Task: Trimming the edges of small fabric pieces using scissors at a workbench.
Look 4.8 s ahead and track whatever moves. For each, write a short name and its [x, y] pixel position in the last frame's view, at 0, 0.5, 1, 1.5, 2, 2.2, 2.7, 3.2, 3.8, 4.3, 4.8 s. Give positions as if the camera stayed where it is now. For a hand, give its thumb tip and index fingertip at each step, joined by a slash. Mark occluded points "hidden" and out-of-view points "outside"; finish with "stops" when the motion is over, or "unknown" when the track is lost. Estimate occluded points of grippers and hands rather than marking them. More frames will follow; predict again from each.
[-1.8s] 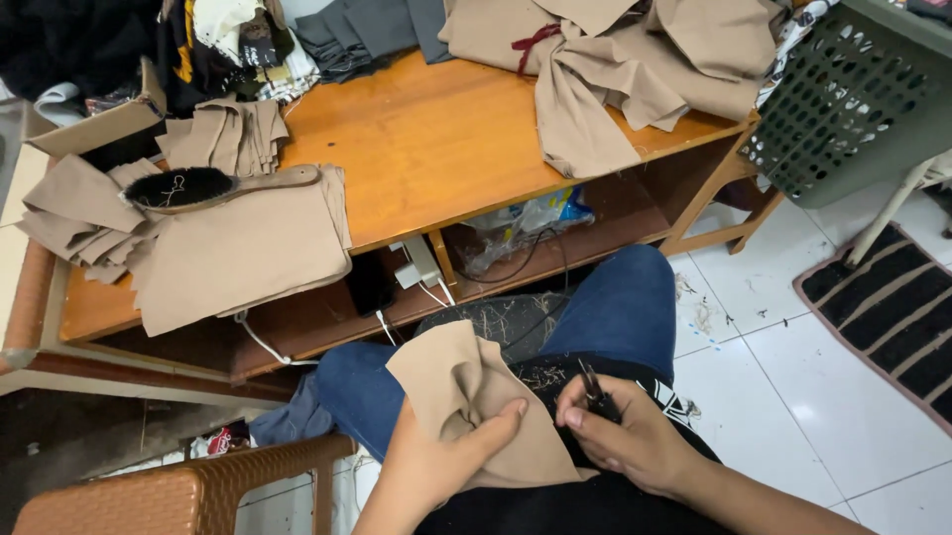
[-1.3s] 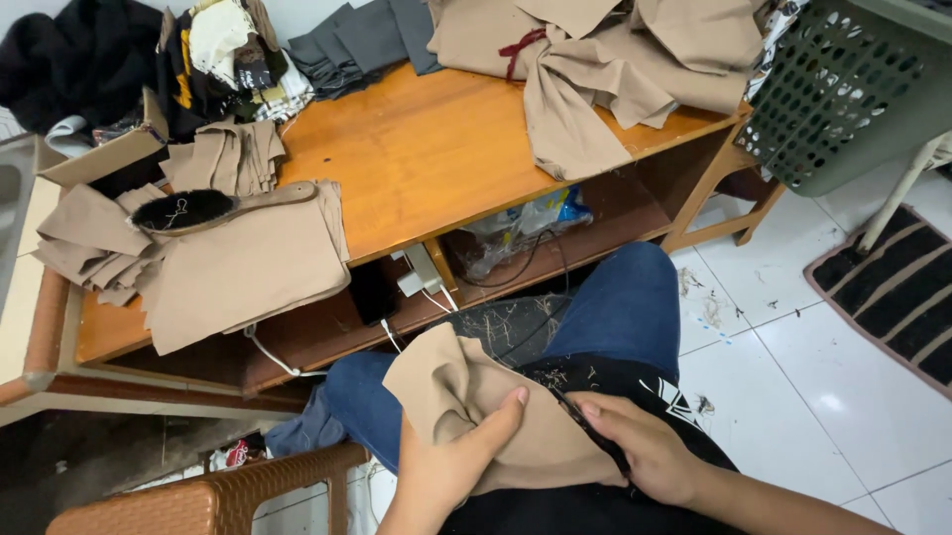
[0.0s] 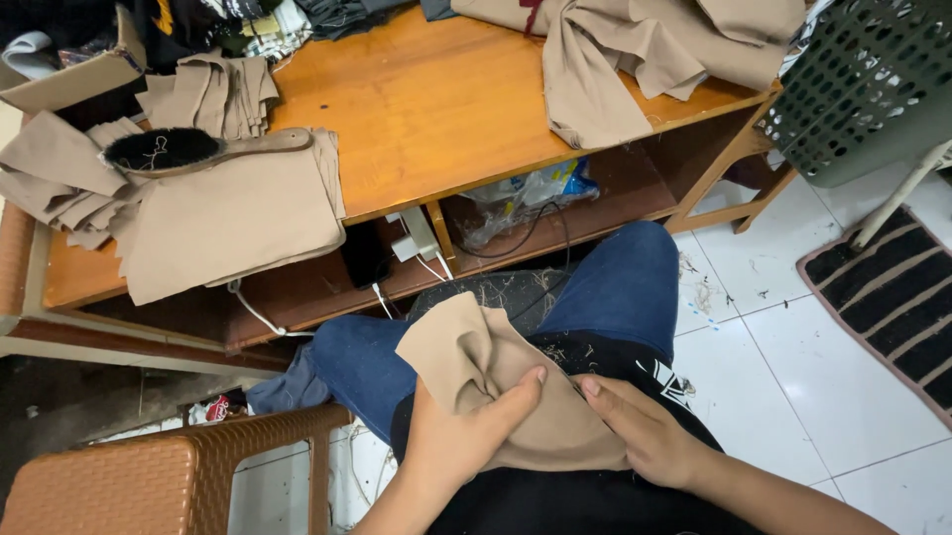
tan fabric piece: [509, 389] [510, 390] [512, 391] [509, 393] [508, 393] [508, 393] [524, 399] stops
left hand: [536, 369]/[515, 332] [535, 369]/[516, 345] [537, 368]/[512, 355] [534, 370]/[515, 344] [533, 368]/[514, 353] [533, 368]/[512, 343] [549, 376]/[526, 368] [552, 375]/[500, 297] stops
right hand: [586, 377]/[548, 414] [588, 377]/[545, 396] [587, 376]/[547, 405] [588, 376]/[556, 421] [587, 378]/[546, 414] [589, 374]/[555, 414] [588, 372]/[568, 416] [591, 370]/[551, 407] [593, 368]/[553, 405] [607, 381]/[576, 373] [599, 369]/[561, 404]

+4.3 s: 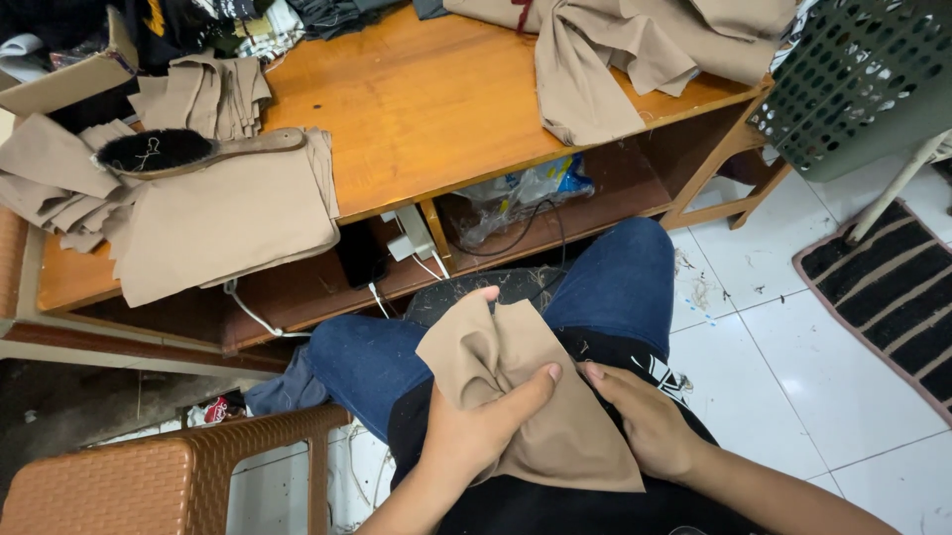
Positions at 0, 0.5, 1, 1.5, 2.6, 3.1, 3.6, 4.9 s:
left hand: [548, 368]/[496, 296] [550, 370]/[493, 291] [551, 371]/[493, 290] [549, 369]/[494, 289] [562, 377]/[499, 291] [567, 381]/[506, 294] [565, 381]/[507, 293] [562, 363]/[510, 289]
right hand: [600, 375]/[570, 369] [591, 363]/[555, 399] [591, 365]/[567, 413] [590, 367]/[569, 414] [592, 355]/[567, 406] [592, 356]/[596, 409] [593, 355]/[605, 406] [599, 351]/[581, 404]

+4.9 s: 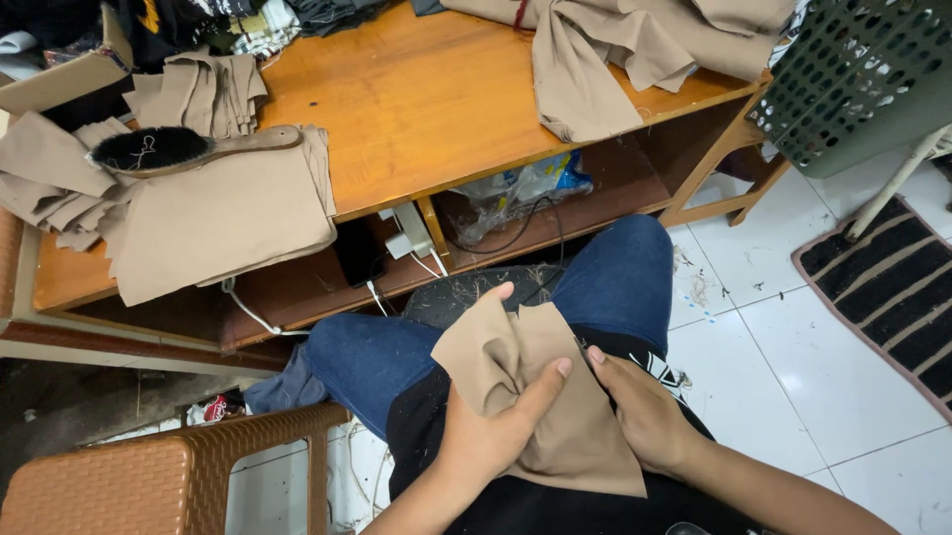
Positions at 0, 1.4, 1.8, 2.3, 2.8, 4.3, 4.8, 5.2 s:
tan fabric piece: [535, 395] [539, 396] [540, 395] [545, 399] [546, 400] [522, 404] [504, 394] [507, 394]
black thread snips: [589, 361] [588, 350] [594, 358] [597, 356] [596, 354] [626, 367] [621, 390] [611, 414]
left hand: [558, 361]/[507, 287] [569, 374]/[514, 291] [573, 373]/[519, 291] [581, 386]/[534, 298] [581, 389]/[535, 298] [563, 393]/[533, 399] [549, 390]/[523, 386] [547, 384]/[530, 368]
right hand: [596, 348]/[578, 401] [593, 341]/[585, 397] [598, 338]/[570, 386] [605, 333]/[570, 377] [601, 331]/[550, 373] [585, 376]/[590, 385] [621, 358]/[591, 403] [595, 375]/[604, 424]

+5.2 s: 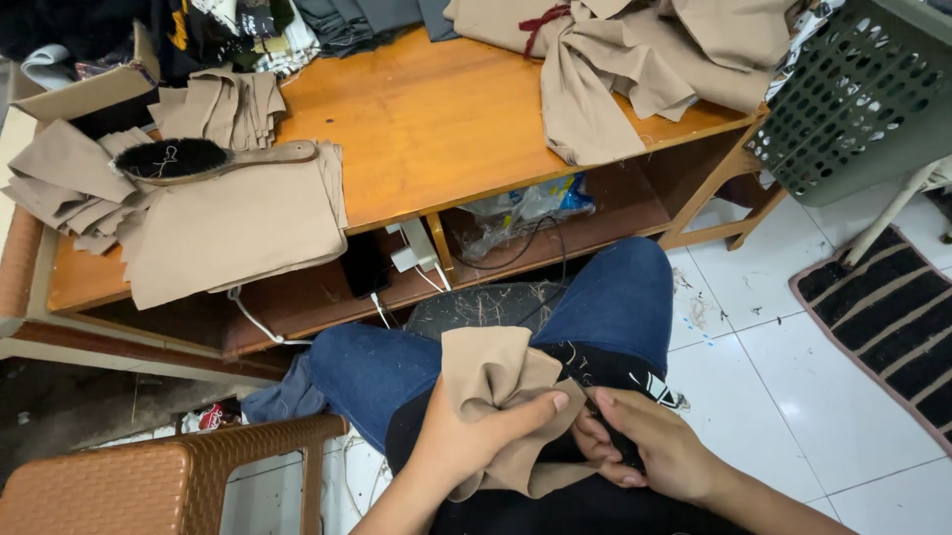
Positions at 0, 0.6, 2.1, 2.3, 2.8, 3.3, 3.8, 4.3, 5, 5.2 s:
tan fabric piece: [513, 404] [516, 404] [521, 405] [521, 406] [522, 405] [521, 406] [522, 406] [530, 415] [500, 383] [495, 387]
black thread snips: [613, 428] [610, 424] [602, 413] [601, 412] [604, 415] [601, 413] [603, 411] [632, 386] [626, 401] [620, 403]
left hand: [553, 396]/[536, 380] [558, 394]/[543, 376] [566, 398]/[556, 383] [567, 400]/[558, 382] [568, 399]/[549, 387] [567, 399]/[551, 392] [567, 396]/[547, 396] [524, 364]/[512, 401] [460, 343]/[476, 322] [463, 343]/[475, 337]
right hand: [598, 390]/[606, 438] [594, 381]/[607, 436] [593, 379]/[607, 435] [592, 380]/[608, 437] [594, 379]/[607, 435] [592, 379]/[607, 436] [598, 378]/[609, 433] [594, 386]/[600, 404] [587, 406]/[604, 427] [581, 410]/[601, 427]

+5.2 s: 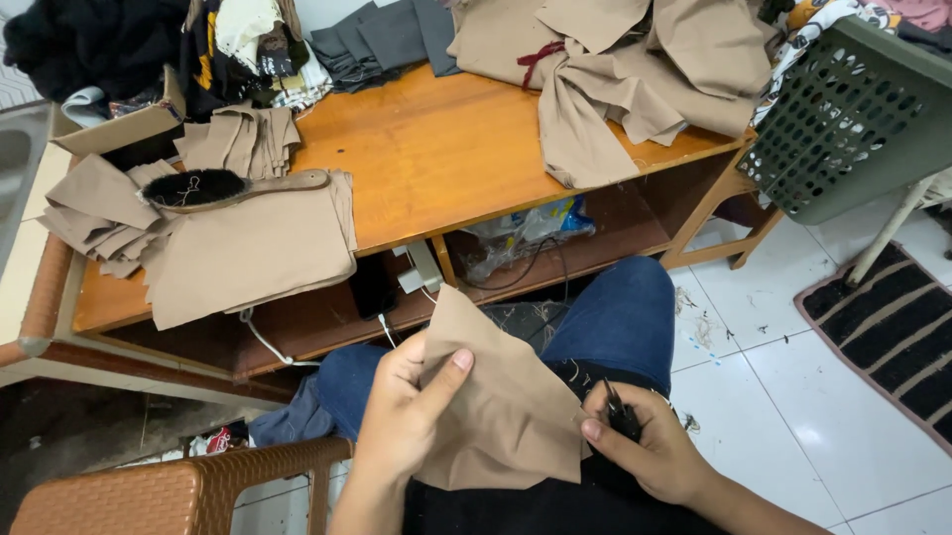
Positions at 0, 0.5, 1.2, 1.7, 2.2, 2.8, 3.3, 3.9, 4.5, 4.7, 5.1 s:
tan fabric piece: [498, 398] [510, 417] [507, 409] [505, 409] [515, 417] [526, 422] [531, 418] [520, 410] stops
black thread snips: [619, 413] [620, 419] [612, 424] [610, 422] [610, 423] [620, 415] [621, 412] [607, 442] [607, 440] [606, 438] [595, 429]
left hand: [467, 355]/[478, 350] [503, 368]/[511, 369] [474, 345]/[487, 358] [473, 343]/[496, 326] [467, 343]/[485, 350] [525, 378]/[521, 381] [565, 429]/[490, 346] [553, 405]/[490, 321] [555, 406]/[493, 338] [556, 404]/[494, 338] [558, 406]/[496, 329]
right hand: [582, 420]/[601, 438] [574, 423]/[578, 440] [572, 429]/[569, 444] [567, 438]/[575, 450] [564, 437]/[582, 450] [576, 428]/[592, 446] [584, 426]/[592, 434] [598, 417]/[610, 470] [593, 407]/[612, 460] [593, 407]/[598, 460] [592, 409]/[597, 457]

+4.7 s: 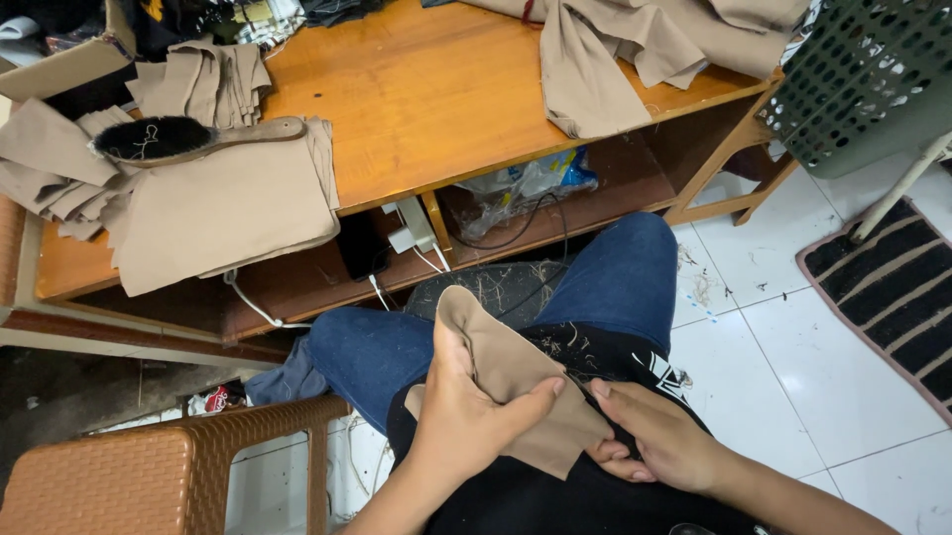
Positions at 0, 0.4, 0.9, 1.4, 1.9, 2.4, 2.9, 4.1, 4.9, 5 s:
black thread snips: [605, 412] [594, 402] [592, 400] [593, 398] [596, 402] [591, 397] [603, 390] [589, 377] stops
left hand: [554, 381]/[486, 309] [556, 384]/[488, 298] [554, 382]/[493, 307] [555, 382]/[496, 306] [558, 382]/[496, 303] [557, 383]/[497, 302] [558, 390]/[502, 327] [562, 396]/[508, 321] [567, 395]/[520, 326] [566, 393]/[520, 325]
right hand: [593, 380]/[596, 434] [591, 381]/[595, 430] [590, 379]/[574, 428] [589, 376]/[592, 433] [589, 375]/[589, 436] [587, 375]/[604, 435] [596, 391]/[605, 407] [597, 383]/[619, 407] stops

